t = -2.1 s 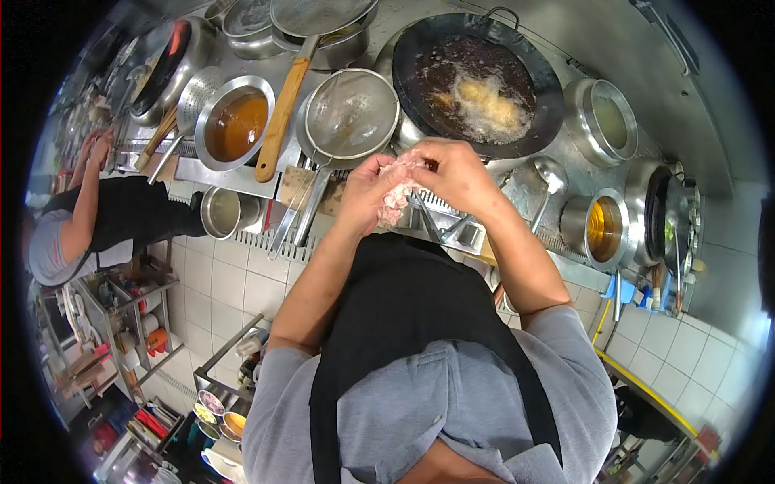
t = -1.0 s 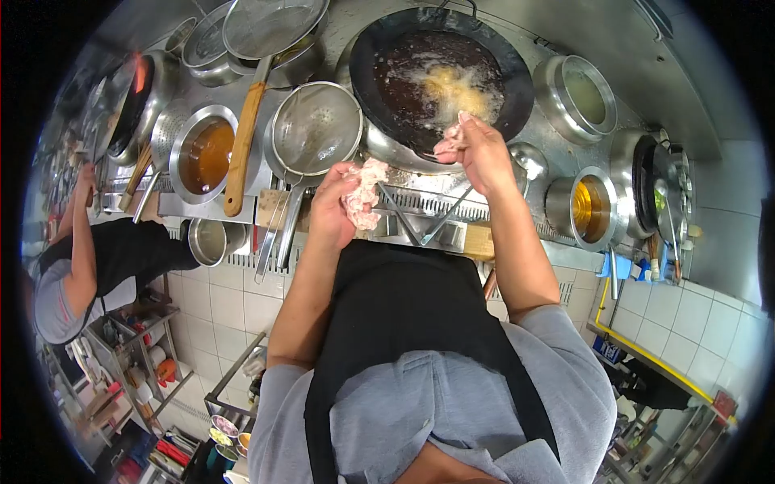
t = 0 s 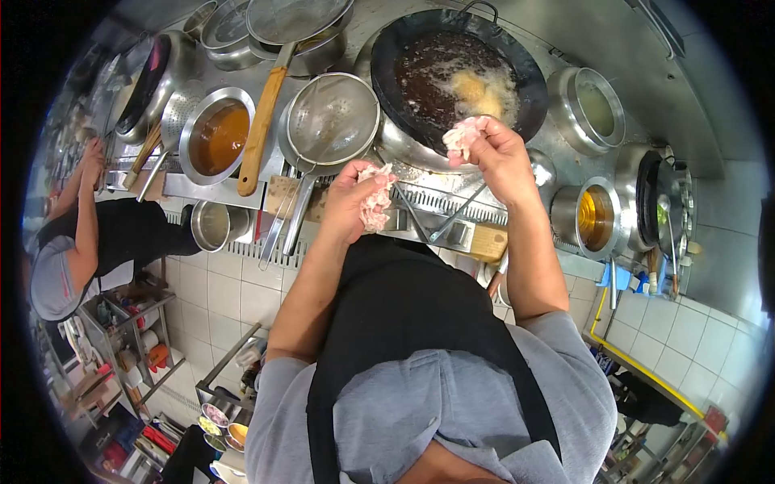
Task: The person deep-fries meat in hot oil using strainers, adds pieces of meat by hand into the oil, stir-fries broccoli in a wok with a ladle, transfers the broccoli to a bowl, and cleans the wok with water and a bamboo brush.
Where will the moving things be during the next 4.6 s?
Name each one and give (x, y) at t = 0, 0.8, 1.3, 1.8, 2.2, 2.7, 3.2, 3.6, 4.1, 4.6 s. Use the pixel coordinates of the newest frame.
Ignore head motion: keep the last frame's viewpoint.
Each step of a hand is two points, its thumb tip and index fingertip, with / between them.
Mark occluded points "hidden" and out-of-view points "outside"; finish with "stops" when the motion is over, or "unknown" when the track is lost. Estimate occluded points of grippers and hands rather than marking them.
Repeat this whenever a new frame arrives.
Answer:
clump of raw battered meat: (375, 197) (357, 166) (384, 169) (397, 182) (408, 192) (394, 185) (390, 179) (393, 174) (369, 184) (363, 187)
left hand: (381, 176)/(377, 169) (355, 169)/(344, 145) (388, 180)/(382, 157) (392, 181)/(394, 164) (425, 200)/(430, 188) (388, 196)/(391, 167) (385, 174)/(384, 169) (390, 175)/(387, 163) (365, 177)/(366, 168) (357, 177)/(359, 172)
right hand: (462, 136)/(457, 132) (372, 188)/(372, 164) (438, 150)/(430, 142) (461, 135)/(444, 131) (419, 178)/(417, 162) (459, 137)/(456, 129) (406, 186)/(404, 169) (440, 158)/(426, 150) (455, 135)/(447, 130) (401, 110)/(397, 94)

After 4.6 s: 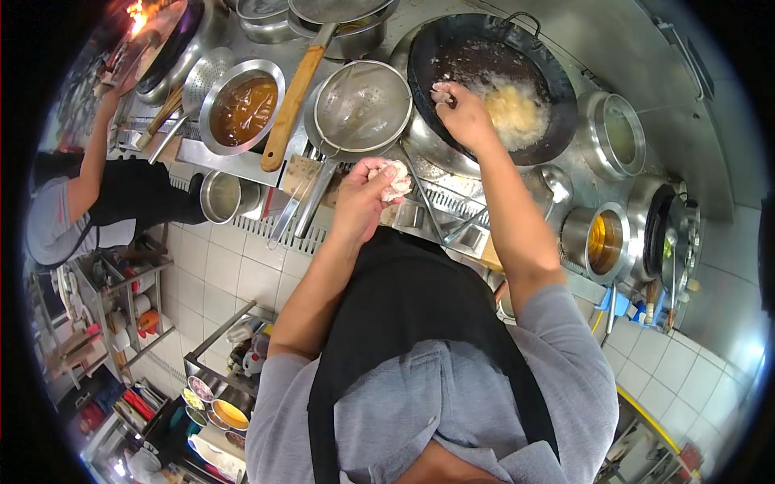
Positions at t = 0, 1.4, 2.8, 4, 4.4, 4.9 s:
clump of raw battered meat: (392, 179) (408, 172) (402, 172) (435, 93) (464, 87) hidden
left hand: (388, 169)/(390, 164) (407, 178)/(407, 158) (395, 170)/(401, 159) (443, 97)/(444, 95) (458, 68)/(452, 63) (417, 253)/(420, 239)
right hand: (437, 109)/(436, 92) (548, 112)/(547, 104) (420, 180)/(409, 156) (468, 121)/(464, 119) (508, 175)/(501, 163) (503, 342)/(498, 330)

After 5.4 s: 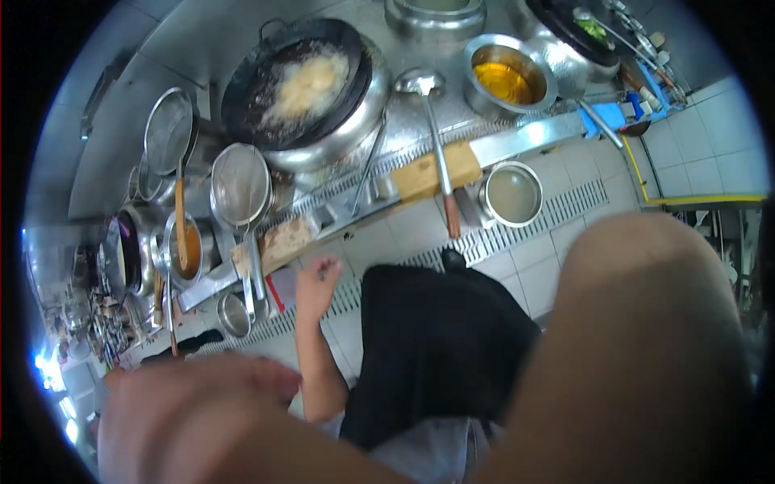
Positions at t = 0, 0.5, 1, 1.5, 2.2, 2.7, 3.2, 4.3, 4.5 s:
left hand: (341, 266)/(334, 260) (367, 269)/(361, 262) (397, 180)/(395, 169) (436, 50)/(432, 49) (440, 43)/(436, 42) (444, 34)/(444, 37) (442, 43)/(440, 46) (424, 46)/(438, 46) (407, 61)/(416, 67)
right hand: (403, 446)/(378, 433) (468, 320)/(453, 314) (496, 99)/(486, 103) outside/(440, 0) (437, 3)/(436, 5) (436, 0)/(433, 1) (430, 1)/(429, 1) (425, 50)/(415, 43) (428, 35)/(431, 39)

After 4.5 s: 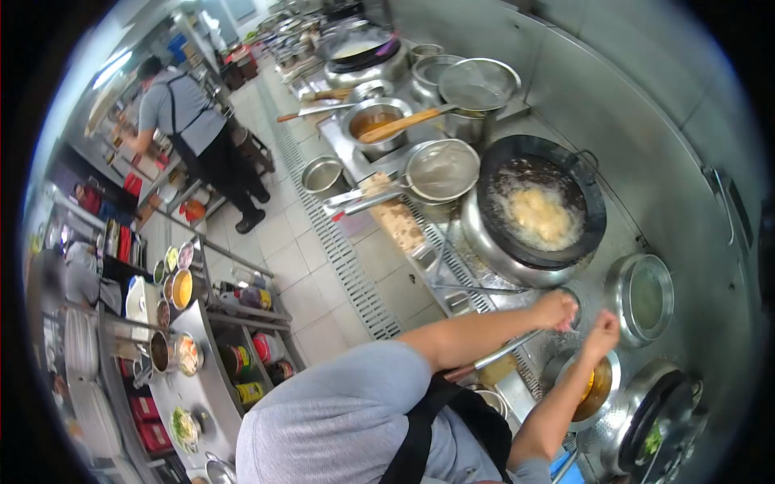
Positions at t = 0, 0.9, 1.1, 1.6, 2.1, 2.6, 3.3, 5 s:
left hand: (575, 306)/(572, 314) (284, 427)/(286, 429) (319, 478)/(322, 479) outside outside outside outside unknown
right hand: (603, 315)/(600, 317) (373, 301)/(367, 295) (333, 318)/(320, 308) (355, 384)/(356, 382) unknown

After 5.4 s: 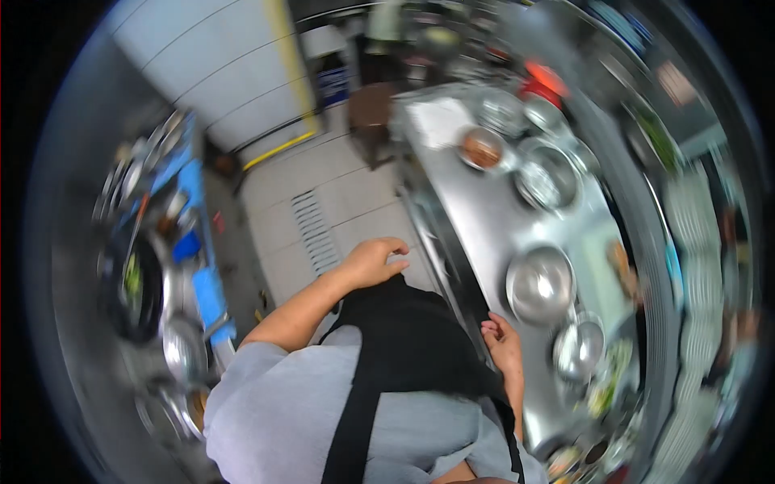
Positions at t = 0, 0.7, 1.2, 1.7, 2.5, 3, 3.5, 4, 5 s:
folded blue cloth: (186, 247) (186, 247) (186, 247) (186, 247) (186, 247) (186, 247) (186, 247) (186, 247) (147, 265)
broccoli florets: (132, 278) (132, 278) (132, 278) (132, 278) (132, 278) (132, 278) (132, 278) (121, 280) (113, 267)
left hand: (407, 263)/(406, 251) (182, 281)/(181, 285) (250, 277)/(268, 285) (130, 191)/(130, 197) (135, 103)/(135, 90) (284, 268)/(287, 275) (226, 214)/(226, 222) (175, 231)/(173, 244) (129, 266)/(138, 262)
right hand: (485, 329)/(489, 313) (213, 189)/(207, 184) (190, 200)/(187, 207) (253, 151)/(253, 154) (238, 164)/(239, 168) (137, 213)/(126, 215) (142, 185)/(133, 197) (133, 211)/(126, 219) (153, 185)/(143, 191)

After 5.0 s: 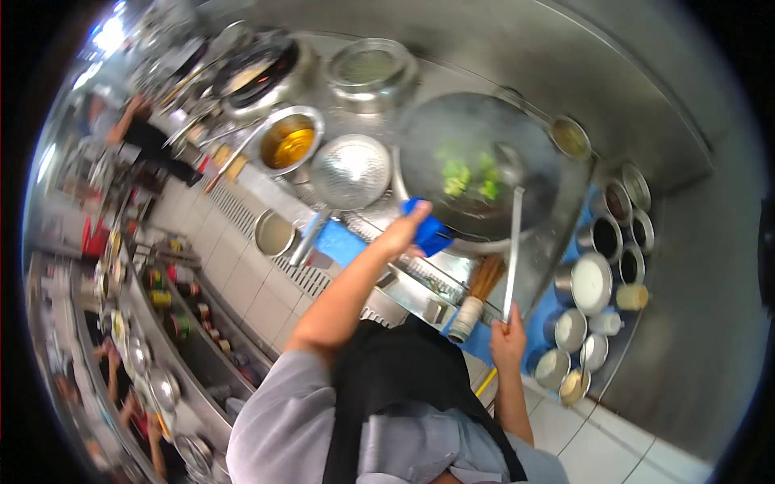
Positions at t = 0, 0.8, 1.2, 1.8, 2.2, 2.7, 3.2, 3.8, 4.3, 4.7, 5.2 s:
steel ladle with wooden handle: (516, 236) (511, 173) (444, 162) (336, 80) (477, 120) (472, 215) (300, 170) (396, 199) (493, 222) (618, 220) (634, 215)
black wok: (477, 167) (452, 205) (403, 211) (397, 167) (412, 165) (469, 161) (454, 155) (454, 155) (483, 169) stops
folded blue cloth: (427, 227) (384, 274) (328, 272) (328, 273) (357, 240) (433, 222) (326, 255) (330, 250) (424, 226) (402, 250) (407, 285)
broccoli florets: (470, 177) (424, 206) (374, 201) (345, 179) (354, 180) stops
left hand: (426, 211)/(434, 222) (375, 263)/(375, 262) (319, 259)/(318, 261) (307, 256)/(329, 273) (345, 229)/(358, 230) (429, 213)/(435, 214) (320, 241)/(325, 237) (317, 222)/(333, 232) (429, 212)/(430, 213) (414, 235)/(411, 234) (417, 291)/(407, 264)
right hand: (496, 322)/(515, 300) (519, 260)/(534, 227) (433, 256)/(460, 215) (281, 106)/(299, 78) (457, 211)/(486, 184) (429, 293)/(435, 287) (309, 207)/(315, 187) (361, 268)/(377, 242) (479, 291)/(499, 265) (586, 255)/(598, 245) (621, 223)/(622, 224)

